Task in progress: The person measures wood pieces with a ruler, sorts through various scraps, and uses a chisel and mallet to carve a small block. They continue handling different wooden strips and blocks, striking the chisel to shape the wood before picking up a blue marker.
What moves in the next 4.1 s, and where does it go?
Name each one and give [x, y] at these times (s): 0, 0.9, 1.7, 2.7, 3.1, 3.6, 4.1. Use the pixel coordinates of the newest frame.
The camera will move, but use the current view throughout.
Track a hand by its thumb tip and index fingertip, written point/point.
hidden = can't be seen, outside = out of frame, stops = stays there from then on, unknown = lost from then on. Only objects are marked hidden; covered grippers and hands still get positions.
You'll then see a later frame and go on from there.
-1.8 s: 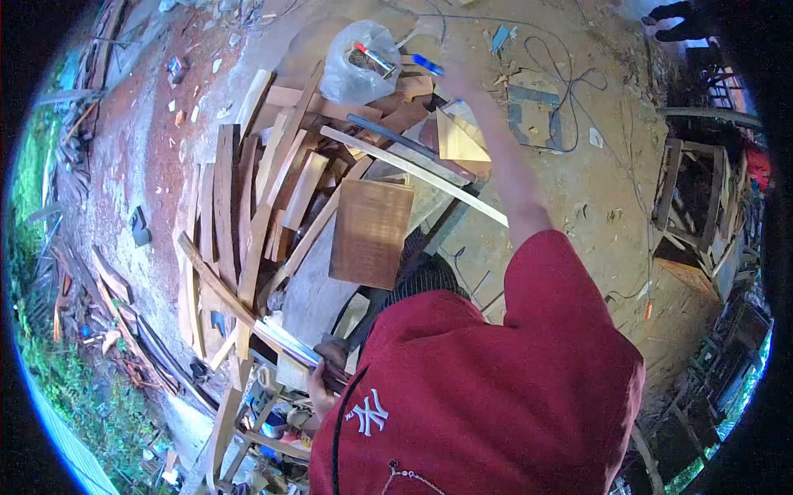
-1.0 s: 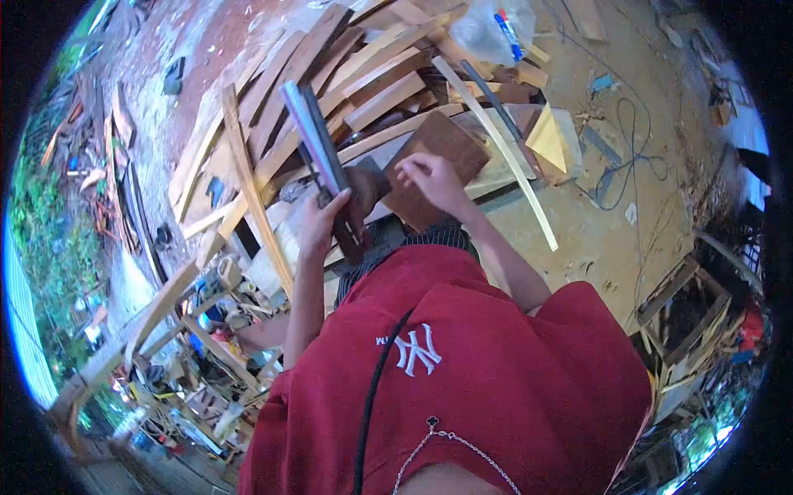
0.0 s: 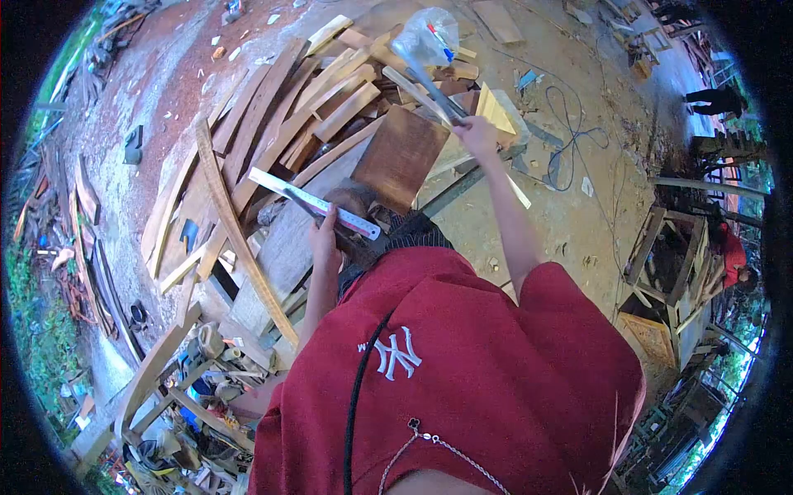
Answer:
shiny steel ruler: [315, 204] [307, 223] [289, 291] [258, 286] [258, 290] [262, 312] [280, 352]
narrow chisel with wooden handle: [330, 228] [318, 253] [296, 307] [260, 315] [264, 321] [267, 343] [280, 372]
wide chisel with wooden handle: hidden hidden hidden [269, 203] [254, 226] [228, 245] [229, 284]
round sanding disc with sandpaper: [351, 202] [339, 221] [309, 278] [276, 270] [278, 275] [279, 296] [288, 334]
left hand: [332, 206]/[332, 208] [324, 226]/[326, 228] [300, 285]/[301, 286] [267, 281]/[270, 279] [267, 286]/[270, 284] [271, 308]/[276, 305] [282, 345]/[287, 342]
right hand: [450, 130]/[458, 127] [351, 149]/[353, 148] [345, 137]/[347, 121] [357, 163]/[350, 146] [342, 191]/[331, 209] [301, 207]/[298, 234] [270, 259]/[281, 263]

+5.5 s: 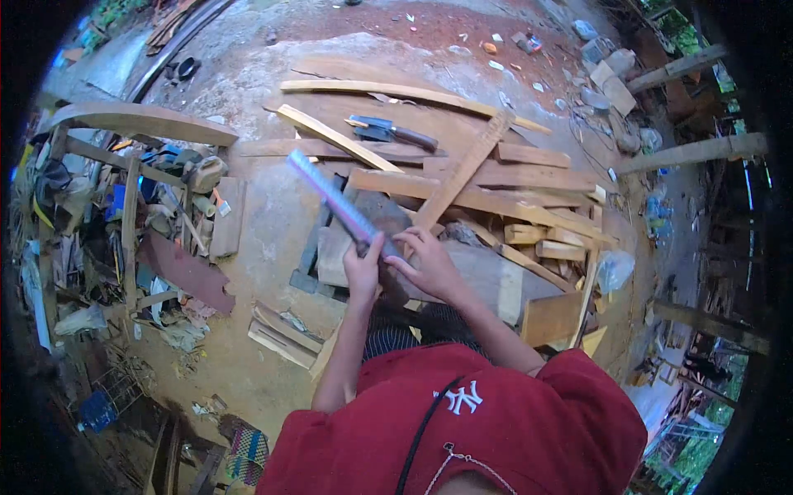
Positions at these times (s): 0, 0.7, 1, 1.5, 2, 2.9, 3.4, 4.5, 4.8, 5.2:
shiny steel ruler: [341, 205] [479, 182] [519, 227] [526, 238] [509, 231] [530, 280] [519, 275] [577, 312] [582, 316] [587, 323]
narrow chisel with wooden handle: [369, 254] [397, 193] [380, 134] [396, 109] stops
round sanding disc with sandpaper: [382, 223] [396, 169] [366, 137] [345, 116] [418, 180] [375, 120] [354, 105] stops
left hand: [380, 236]/[378, 236] [387, 163]/[391, 164] [370, 124]/[364, 126] [367, 120]/[344, 112] [429, 204]/[411, 167] [391, 135]/[379, 126] [438, 254]/[437, 244] [485, 301]/[483, 291] [519, 328]/[503, 328] [534, 337]/[521, 339]
right hand: [393, 259]/[399, 240] [487, 246]/[485, 242] [516, 283]/[516, 280] [521, 290]/[521, 288] [510, 290]/[510, 285] [535, 324]/[535, 320] [532, 317]/[529, 315] [579, 347]/[578, 348] [583, 352]/[585, 353] [576, 326]/[579, 328]

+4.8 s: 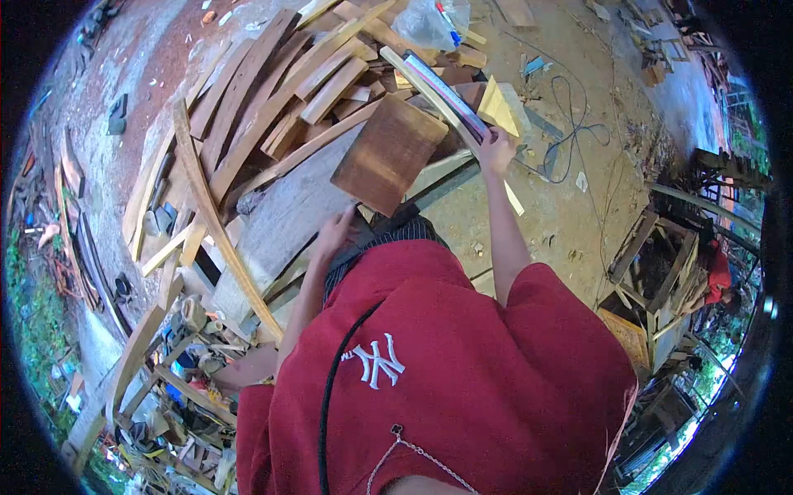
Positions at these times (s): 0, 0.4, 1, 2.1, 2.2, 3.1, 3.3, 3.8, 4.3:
square brown wooden board: [389, 155] [387, 154] [357, 166] [284, 240] [309, 220] [423, 127] [411, 130] [426, 126] [439, 123]
thick rectangular wooden bar: [220, 90] [220, 90] [220, 90] [220, 90] [220, 90] [220, 90] [220, 90] [219, 86] [195, 69]
left hand: [353, 210]/[353, 219] [380, 198]/[383, 205] [354, 218]/[367, 220] [247, 213]/[281, 194] [273, 200]/[306, 187] [322, 227]/[324, 225] [294, 252]/[295, 250] [297, 310]/[274, 320] [263, 311]/[237, 312]
right hand: [490, 131]/[496, 129] [429, 126]/[442, 121] [363, 161]/[379, 149] [346, 299]/[330, 293] [350, 277]/[348, 263] [458, 160]/[473, 163] [403, 134]/[423, 129] [198, 146]/[191, 125] [182, 79]/[179, 66]

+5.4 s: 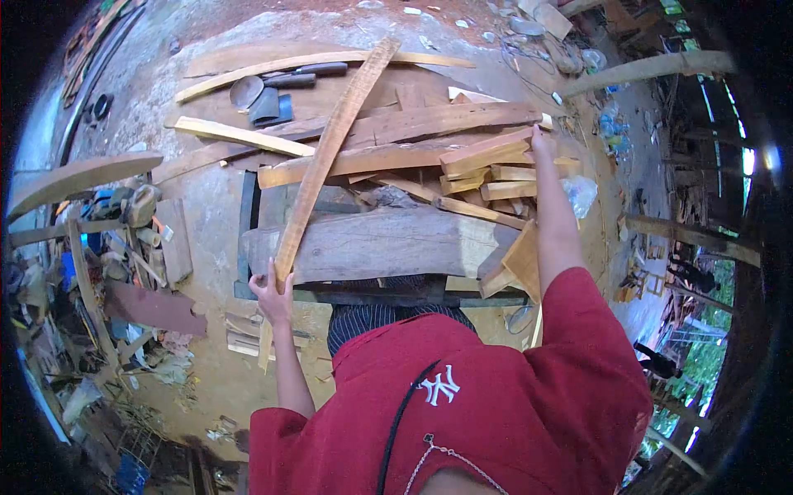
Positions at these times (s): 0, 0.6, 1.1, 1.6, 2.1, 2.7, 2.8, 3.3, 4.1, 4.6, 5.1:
long curved wooden strip: [315, 179] [309, 185] [325, 174] [323, 178] [330, 154] [335, 176] stops
thick rectangular wooden bar: [489, 151] [486, 142] [486, 142] [486, 142] [486, 142] [486, 142] [486, 142] [486, 142] [486, 142] [493, 139] [508, 161]
tapered wood piece with bark edge: [421, 94] [409, 91] [436, 76] [538, 136] [557, 225] [539, 239] [534, 228] [531, 252] [426, 238] [390, 148] [419, 78]
left hand: [289, 276]/[269, 258] [289, 274]/[270, 257] [290, 279]/[272, 261] [295, 271]/[275, 258] [299, 268]/[270, 259] [484, 281]/[490, 247] [484, 276]/[489, 256] [477, 279]/[472, 296] [410, 278]/[402, 259] [385, 188]/[374, 170] [405, 90]/[397, 76]
right hand: [534, 123]/[535, 137] [392, 91]/[414, 85] [453, 47]/[473, 50] [569, 121]/[554, 101] [613, 194]/[605, 171] [619, 218]/[613, 198] [606, 217]/[605, 205] [606, 261]/[606, 235] [479, 228]/[473, 217] [466, 151]/[460, 131] [499, 180]/[493, 164]

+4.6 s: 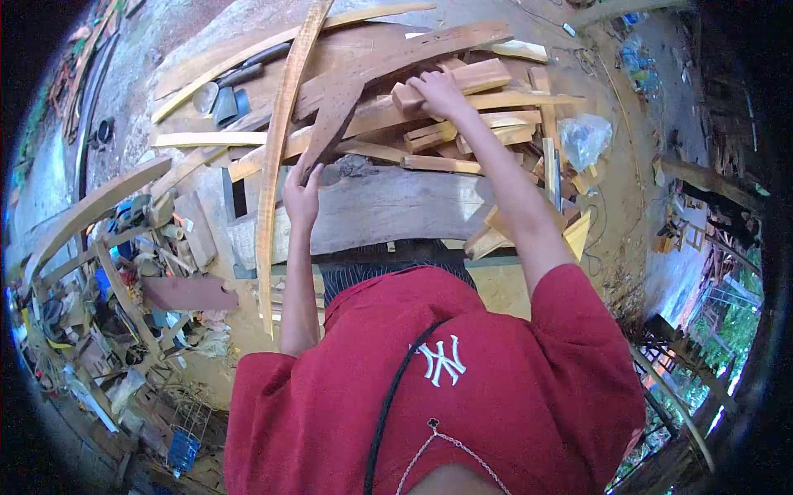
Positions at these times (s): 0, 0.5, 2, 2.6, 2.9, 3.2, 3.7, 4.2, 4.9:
thick rectangular wooden bar: [452, 84] [466, 108] [477, 168] [474, 167] [474, 167] [475, 168] [478, 166] [507, 85] [464, 82]
tapered wood piece with bark edge: [330, 121] [358, 38] [404, 50] [388, 41] [390, 40] [363, 82] stops
small carved wooden block: hidden hidden hidden hidden [404, 101] [375, 61] [409, 162] [360, 215] [359, 225]
left hand: [319, 167]/[308, 151] [333, 58]/[325, 44] [379, 85]/[370, 87] [398, 88]/[396, 67] [407, 84]/[418, 76] [373, 59]/[375, 59] [371, 177]/[392, 173] [340, 229]/[361, 217] [327, 225]/[337, 233]
right hand: [423, 103]/[411, 82] [457, 132]/[445, 115] [448, 199]/[447, 192] [447, 197]/[445, 189] [446, 197]/[445, 190] [447, 198]/[446, 191] [459, 195]/[453, 185] [497, 101]/[518, 84] [421, 69]/[438, 54]

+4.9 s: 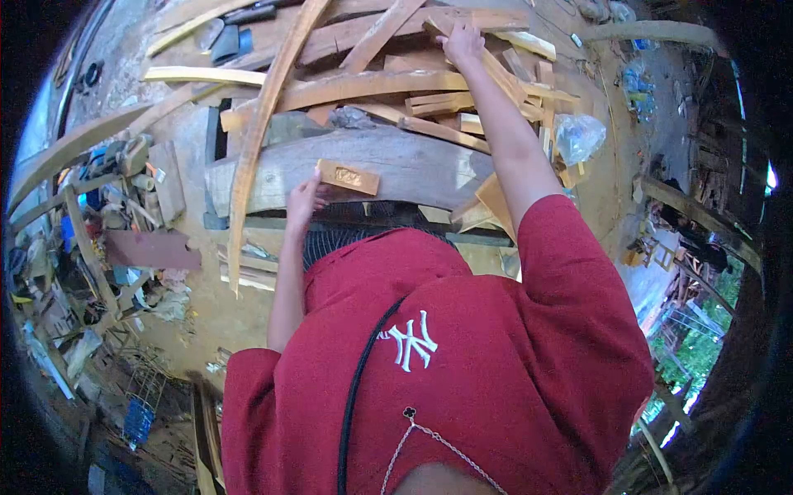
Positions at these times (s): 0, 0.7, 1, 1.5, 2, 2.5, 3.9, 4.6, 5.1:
thick rectangular wooden bar: [477, 58] [476, 57] [476, 57] [476, 57] [476, 57] [476, 57] [476, 57] [480, 25] [551, 26]
short wooden block: [439, 104] [435, 105] [436, 83] [454, 92] [438, 107] stops
left hand: [316, 173]/[323, 184] [316, 172]/[308, 185] [316, 173]/[309, 187] [305, 170]/[301, 183] [303, 170]/[300, 181] [304, 170]/[300, 183] [306, 171]/[300, 184] [307, 172]/[302, 183] [322, 171]/[305, 160]
right hand: [438, 37]/[457, 27] [437, 110]/[425, 92] [443, 81]/[441, 68] [454, 74]/[441, 76] [475, 113]/[476, 98] [483, 92]/[484, 87] [443, 73]/[444, 73] [465, 11]/[457, 9] [657, 54]/[658, 54]

